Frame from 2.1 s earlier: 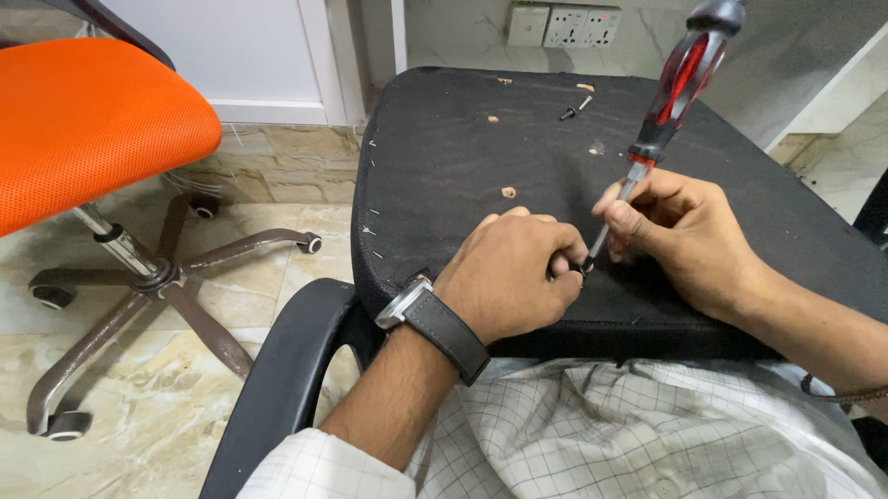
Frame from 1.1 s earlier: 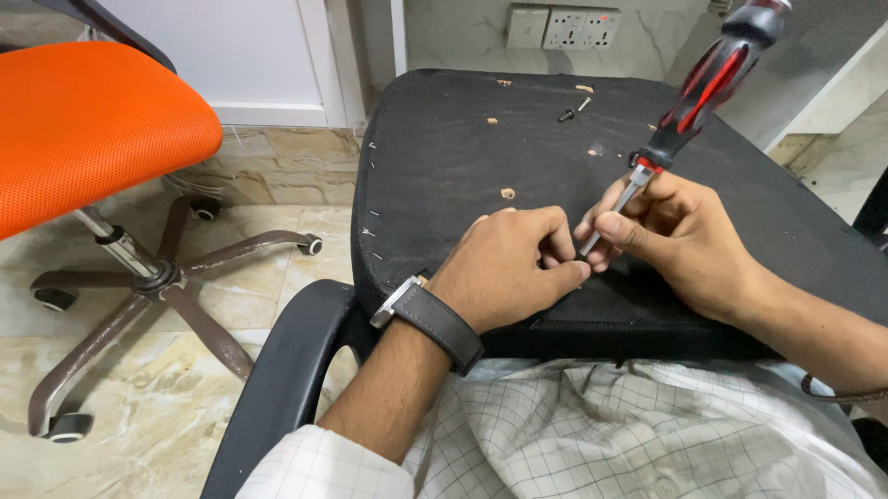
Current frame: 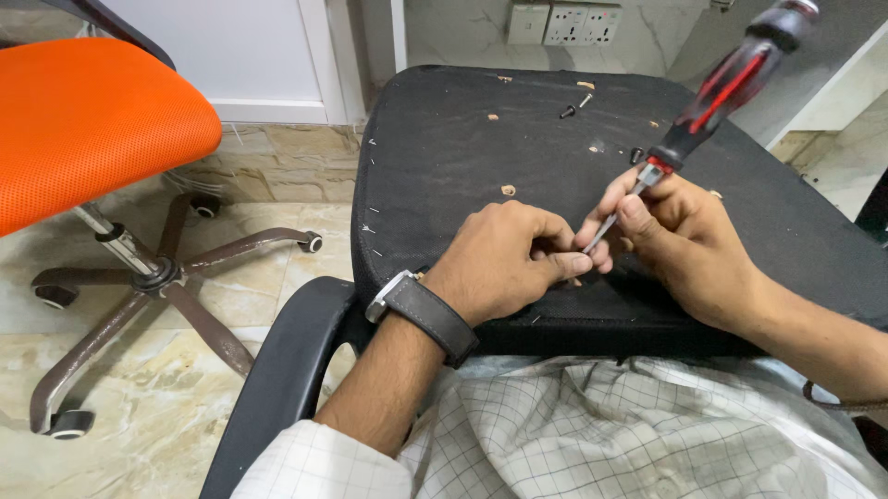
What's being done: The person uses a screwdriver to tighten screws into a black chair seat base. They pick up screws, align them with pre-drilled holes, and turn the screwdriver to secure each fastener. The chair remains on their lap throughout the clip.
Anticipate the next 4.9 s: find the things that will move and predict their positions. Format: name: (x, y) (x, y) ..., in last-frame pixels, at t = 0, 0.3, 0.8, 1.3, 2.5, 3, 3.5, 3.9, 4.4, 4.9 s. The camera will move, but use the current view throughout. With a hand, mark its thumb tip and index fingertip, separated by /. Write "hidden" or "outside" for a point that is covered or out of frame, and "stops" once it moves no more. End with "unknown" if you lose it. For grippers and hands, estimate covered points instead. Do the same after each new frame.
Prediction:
red and black screwdriver: (677, 143) (675, 144) (668, 143) (678, 149) (676, 148) (682, 152) (626, 137) (621, 135) (632, 137) (644, 136)
right hand: (629, 200)/(602, 207) (619, 209)/(604, 220) (624, 207)/(603, 215) (633, 199)/(594, 202) (621, 210)/(602, 221) (630, 211)/(594, 213) (595, 214)/(585, 215) (591, 208)/(584, 211) (607, 206)/(576, 215) (617, 197)/(581, 207)

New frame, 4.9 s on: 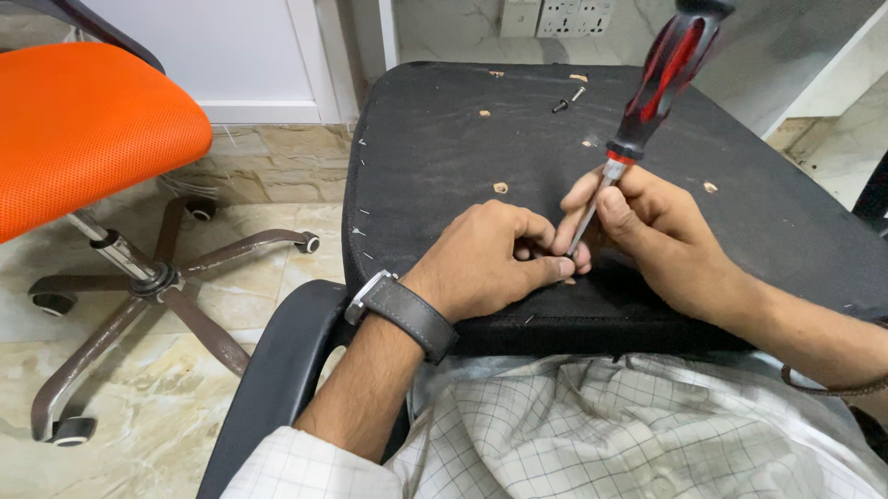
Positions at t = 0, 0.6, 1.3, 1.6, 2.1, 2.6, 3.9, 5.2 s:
right hand: (607, 196)/(572, 206) (609, 201)/(571, 201) (596, 212)/(577, 206) (593, 213)/(582, 200) (595, 201)/(583, 208) (593, 207)/(580, 217) (601, 203)/(573, 209) (608, 197)/(567, 203)

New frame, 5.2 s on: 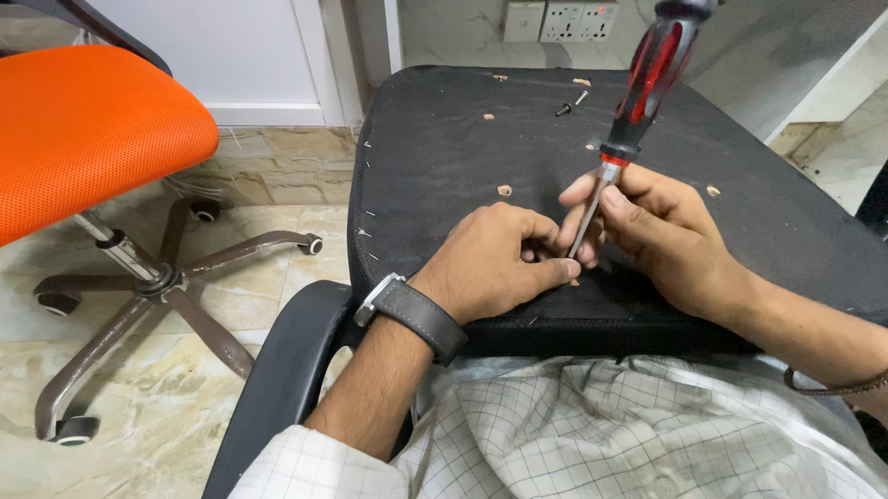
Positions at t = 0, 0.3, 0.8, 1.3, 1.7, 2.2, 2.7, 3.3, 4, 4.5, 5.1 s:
red and black screwdriver: (626, 134) (644, 141) (645, 143) (631, 137) (636, 140) (625, 134) (627, 135) (645, 142) (628, 138) (640, 143) (630, 142)
right hand: (615, 196)/(573, 201) (597, 201)/(587, 210) (589, 213)/(590, 216) (604, 200)/(572, 208) (602, 200)/(576, 212) (602, 202)/(576, 205) (602, 199)/(582, 206) (612, 197)/(578, 205) (613, 199)/(579, 209) (596, 206)/(586, 207) (584, 215)/(587, 208)

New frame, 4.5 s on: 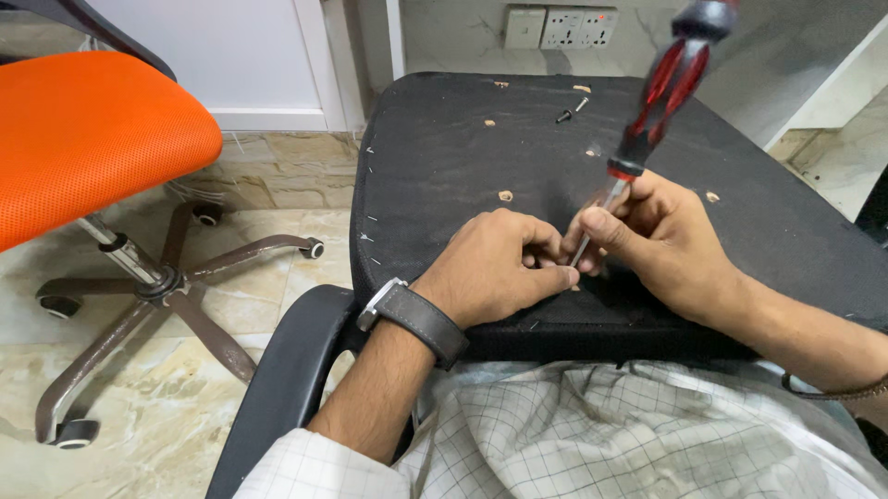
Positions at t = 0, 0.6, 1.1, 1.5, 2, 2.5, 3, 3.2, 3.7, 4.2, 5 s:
red and black screwdriver: (635, 150) (626, 149) (623, 147) (628, 151) (638, 153) (629, 149) (636, 154) (616, 148) (623, 149) (628, 153) (622, 149)
right hand: (593, 212)/(583, 213) (582, 221)/(585, 214) (601, 210)/(565, 198) (584, 223)/(582, 214) (590, 222)/(586, 213) (613, 202)/(582, 215) (595, 209)/(588, 212) (605, 208)/(573, 203) (617, 199)/(578, 204) (591, 215)/(584, 211) (589, 210)/(575, 218)

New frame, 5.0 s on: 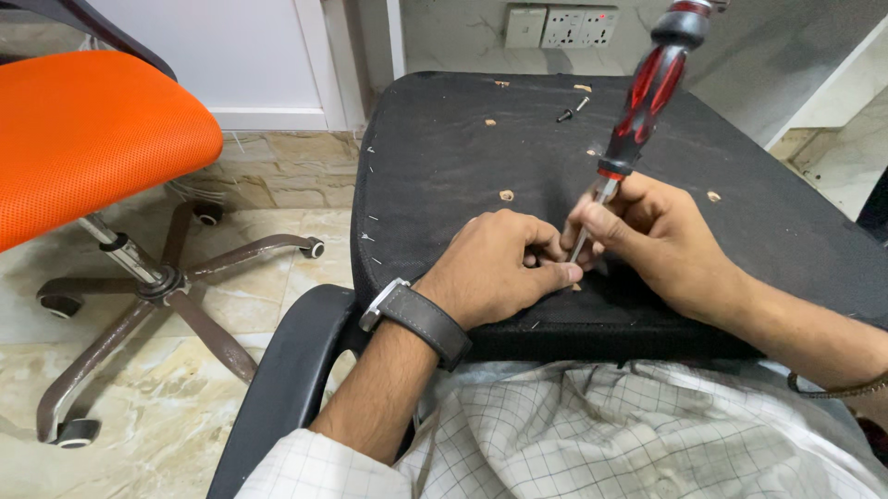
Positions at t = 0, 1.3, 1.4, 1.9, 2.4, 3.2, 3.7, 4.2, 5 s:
red and black screwdriver: (623, 150) (608, 148) (627, 154) (640, 156) (621, 155) (625, 162) (648, 165) (635, 156) (641, 157)
right hand: (590, 211)/(575, 219) (588, 218)/(569, 219) (585, 223)/(578, 225) (595, 217)/(583, 226) (590, 225)/(570, 234) (581, 246)/(578, 242) (583, 237)/(584, 239) (596, 216)/(576, 234) (601, 206)/(578, 240)

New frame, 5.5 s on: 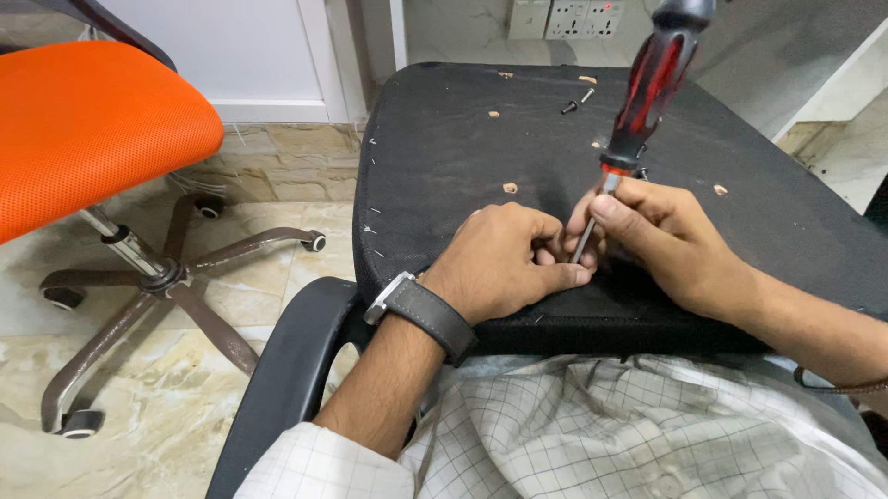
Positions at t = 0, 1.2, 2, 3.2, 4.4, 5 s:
red and black screwdriver: (626, 144) (632, 145) (676, 113) (646, 148) (654, 158) (633, 146)
right hand: (608, 204)/(576, 228) (619, 199)/(577, 229) (627, 182)/(625, 194) (614, 194)/(584, 222) (607, 207)/(589, 240) (606, 202)/(578, 230)

